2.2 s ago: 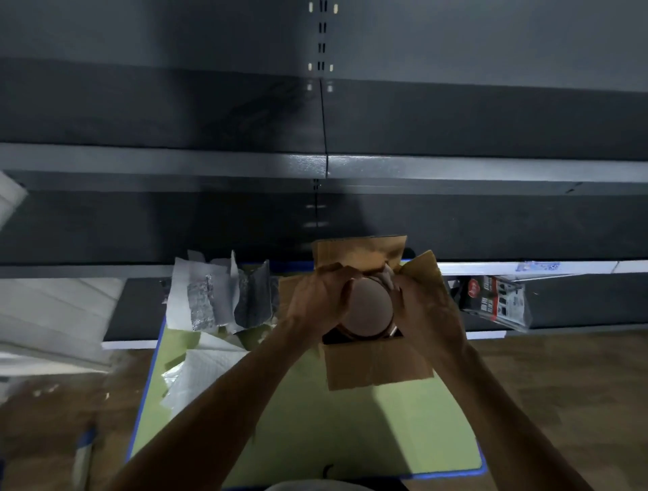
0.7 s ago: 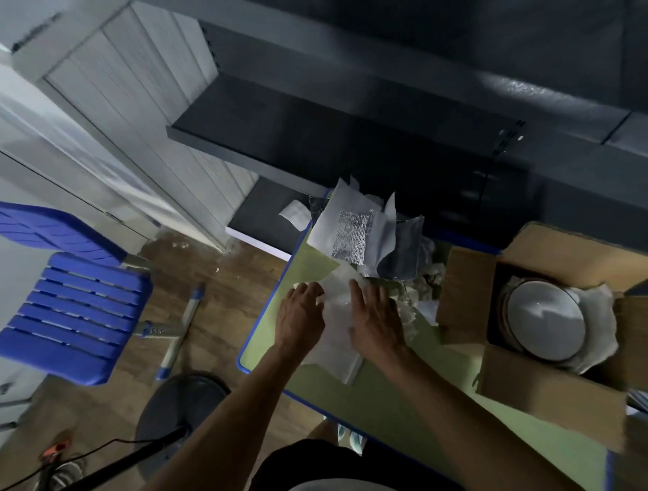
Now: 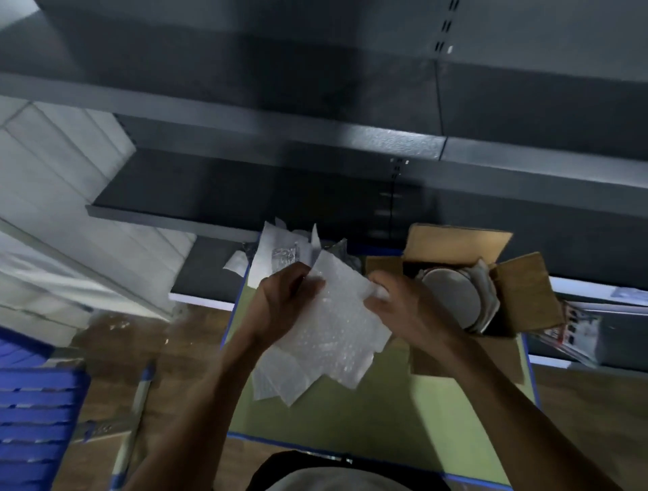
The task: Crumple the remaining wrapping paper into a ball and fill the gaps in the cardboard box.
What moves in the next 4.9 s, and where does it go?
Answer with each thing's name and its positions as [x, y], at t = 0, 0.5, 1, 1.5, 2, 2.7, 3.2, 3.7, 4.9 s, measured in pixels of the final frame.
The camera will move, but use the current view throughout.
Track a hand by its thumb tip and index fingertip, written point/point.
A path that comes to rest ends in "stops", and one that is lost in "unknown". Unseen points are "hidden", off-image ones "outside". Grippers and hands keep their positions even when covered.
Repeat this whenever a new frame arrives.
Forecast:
white padded wrapping sheet: [336, 319] [425, 259] [478, 252] [463, 256] [468, 266] [452, 275] [443, 289] [436, 289] [426, 280]
white padded wrapping sheet: [287, 375] [287, 375] [287, 375] [287, 375] [287, 375] [287, 375] [287, 375] [287, 375] [294, 340]
left hand: [320, 279]/[302, 293] [390, 239]/[390, 237] [458, 267]/[433, 222] [447, 295]/[418, 235] [439, 298]/[426, 237] [435, 297]/[424, 257] [447, 300]/[421, 272] [439, 297]/[426, 283] [293, 336]/[263, 309]
right hand: [367, 295]/[369, 293] [447, 263]/[452, 245] [481, 236]/[484, 198] [454, 223]/[444, 224] [447, 235]/[442, 234] [435, 249]/[423, 248] [429, 271]/[416, 263] [429, 282]/[415, 263] [324, 324]/[308, 318]

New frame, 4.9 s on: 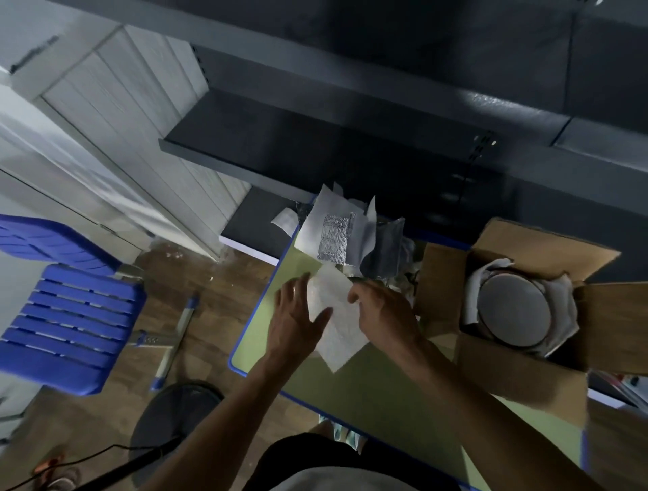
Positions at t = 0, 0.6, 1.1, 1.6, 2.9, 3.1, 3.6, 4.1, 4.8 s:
white padded wrapping sheet: [337, 317] [411, 294] [498, 255] [557, 237] [522, 278] [529, 284] [509, 287] [503, 279] [498, 287]
left hand: [332, 307]/[307, 274] [399, 250]/[382, 258] [482, 234]/[467, 252] [490, 241]/[496, 226] [514, 321]/[500, 307] [512, 327]/[504, 322] [491, 318]/[482, 317] [500, 303]/[482, 288] [528, 309]/[493, 271]
right hand: [366, 304]/[351, 293] [443, 250]/[442, 222] [538, 251]/[546, 261] [597, 213]/[584, 195] [549, 239]/[518, 241] [559, 245]/[527, 248] [540, 253]/[509, 254] [515, 255]/[494, 246] [503, 271]/[478, 236]

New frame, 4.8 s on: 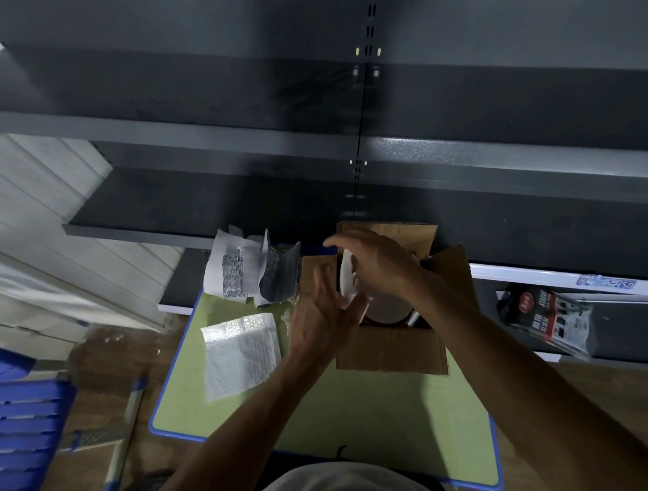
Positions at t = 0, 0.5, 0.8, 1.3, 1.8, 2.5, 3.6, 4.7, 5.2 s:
white padded wrapping sheet: [347, 276] [352, 282] [352, 283] [352, 304] [355, 306] [352, 303] [354, 297] stops
left hand: [366, 288]/[337, 265] [364, 288]/[346, 283] [348, 291]/[345, 303] [361, 260]/[342, 267] [371, 253]/[346, 272] [357, 265]/[350, 269] [353, 270]/[354, 267] [250, 268]/[248, 271] [250, 311]/[247, 310]
right hand: [355, 263]/[327, 240] [360, 262]/[341, 255] [358, 263]/[340, 260] [349, 316]/[357, 314] [374, 309]/[365, 307] [348, 305]/[361, 314] [415, 296]/[411, 278] [288, 284]/[284, 286] [251, 290]/[254, 296]

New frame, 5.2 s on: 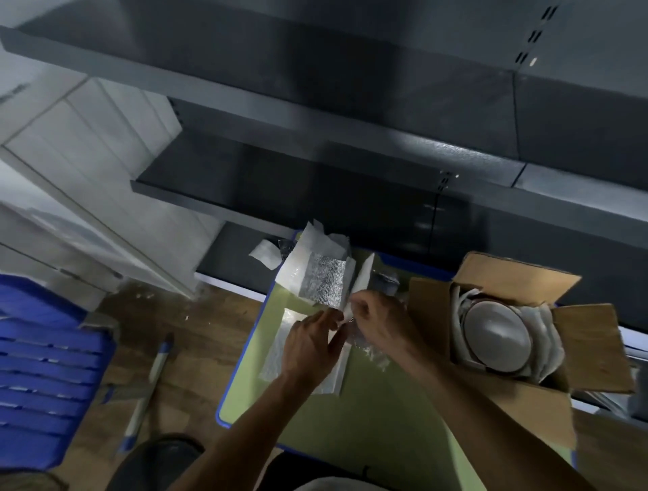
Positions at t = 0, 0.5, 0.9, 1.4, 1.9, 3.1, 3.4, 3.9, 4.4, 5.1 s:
white and silver foil wrapping sheet: [364, 284] [384, 293] [385, 287] [431, 284] [441, 319] [473, 330] [485, 343] [494, 334] [495, 332] [540, 327]
left hand: [347, 325]/[342, 322] [338, 364]/[336, 337] [377, 294]/[375, 299] [441, 287]/[436, 267] [455, 312]/[462, 285] [518, 329]/[502, 340] [515, 350]/[499, 347] [517, 330]/[541, 333] [553, 324]/[554, 329] [560, 324]/[565, 312]
right hand: [354, 304]/[353, 310] [383, 303]/[375, 295] [424, 299]/[408, 283] [469, 302]/[468, 280] [478, 296]/[478, 279] [500, 336]/[513, 324] [506, 356]/[495, 335] [529, 333]/[554, 332] [515, 343]/[527, 318] [578, 340]/[577, 318]

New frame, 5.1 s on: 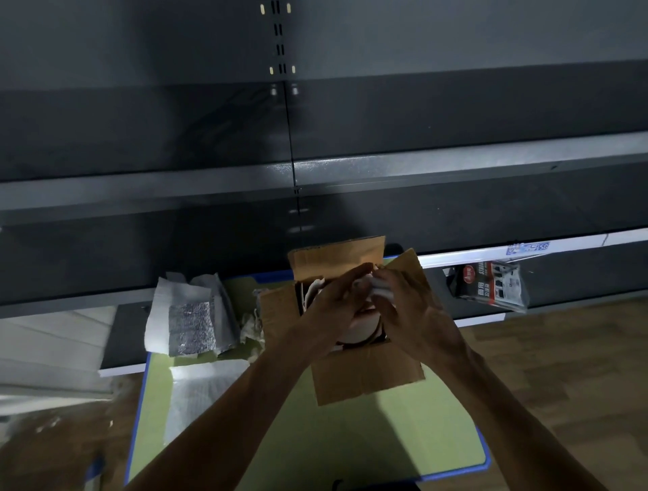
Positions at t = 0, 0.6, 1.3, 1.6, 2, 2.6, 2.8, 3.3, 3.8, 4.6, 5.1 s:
white and silver foil wrapping sheet: [376, 289] [411, 275] [400, 272] [381, 273] [370, 277] [375, 287] [374, 289] hidden hidden hidden hidden
silver foil bubble wrap piece: [191, 327] [191, 327] [191, 327] [191, 327] [191, 327] [191, 327] [191, 327] [191, 327] [191, 327] [191, 327] [207, 318]
left hand: [367, 285]/[372, 272] [379, 289]/[393, 266] [370, 290]/[384, 281] [360, 284]/[376, 275] [357, 284]/[367, 278] [360, 284]/[367, 280] [360, 285]/[367, 281] [358, 283]/[366, 278] [359, 279]/[366, 275] [264, 305]/[276, 298] [206, 335]/[178, 317]
right hand: [374, 295]/[370, 277] [419, 289]/[428, 277] [408, 275]/[412, 261] [389, 275]/[396, 270] [372, 292]/[377, 279] [375, 288]/[372, 284] [383, 285]/[378, 286] [377, 268]/[375, 282] [364, 290]/[366, 294] [282, 295]/[267, 297] [231, 341]/[225, 332]

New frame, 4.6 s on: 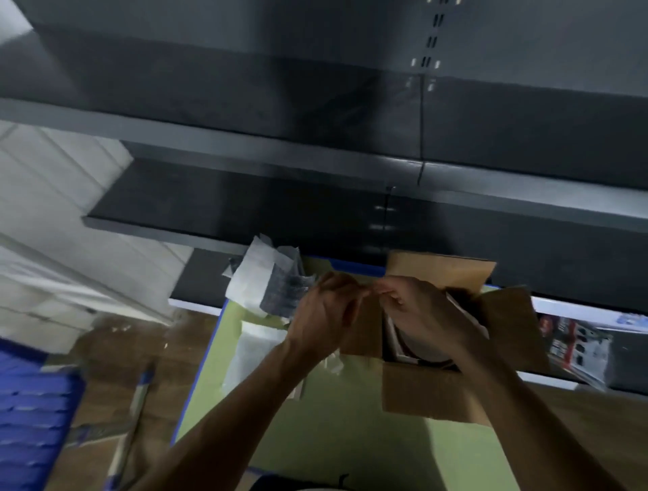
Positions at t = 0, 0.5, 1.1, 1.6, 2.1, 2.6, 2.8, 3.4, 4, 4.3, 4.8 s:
silver foil bubble wrap piece: [286, 293] [295, 289] [307, 286] [328, 298] [368, 330] [386, 343] [400, 342] [403, 345] [420, 332] [447, 298] [411, 282]
left hand: [356, 295]/[368, 292] [288, 304]/[266, 279] [280, 275]/[302, 260] [307, 280]/[315, 263] [354, 307]/[357, 296] [358, 314]/[377, 316] [377, 325]/[394, 317] [377, 328]/[399, 327] [399, 329]/[407, 317] [403, 312]/[398, 287] [411, 338]/[402, 310]
right hand: [380, 292]/[363, 288] [312, 317]/[306, 307] [324, 292]/[317, 280] [327, 283]/[326, 264] [375, 314]/[382, 298] [391, 340]/[385, 321] [401, 327]/[404, 312] [403, 329]/[405, 325] [419, 339]/[424, 319] [442, 310]/[454, 299] [415, 285]/[406, 276]

